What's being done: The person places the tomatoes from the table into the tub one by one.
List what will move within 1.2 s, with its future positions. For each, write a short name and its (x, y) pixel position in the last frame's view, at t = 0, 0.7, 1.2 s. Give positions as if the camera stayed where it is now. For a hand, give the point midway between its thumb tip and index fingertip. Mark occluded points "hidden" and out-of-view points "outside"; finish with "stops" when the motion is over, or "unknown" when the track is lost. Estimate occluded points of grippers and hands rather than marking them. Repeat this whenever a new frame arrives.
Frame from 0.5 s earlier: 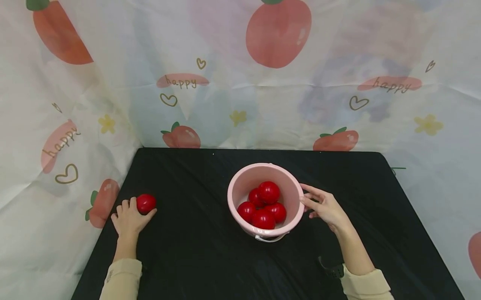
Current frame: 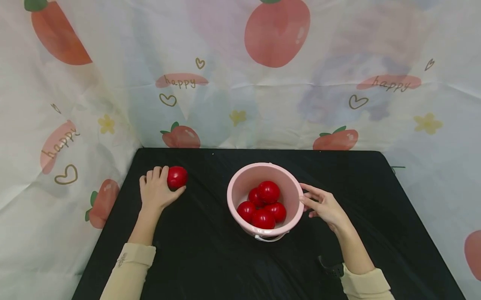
red tomato: (177, 178) (253, 180) (279, 202)
left hand: (185, 177) (259, 179) (285, 200)

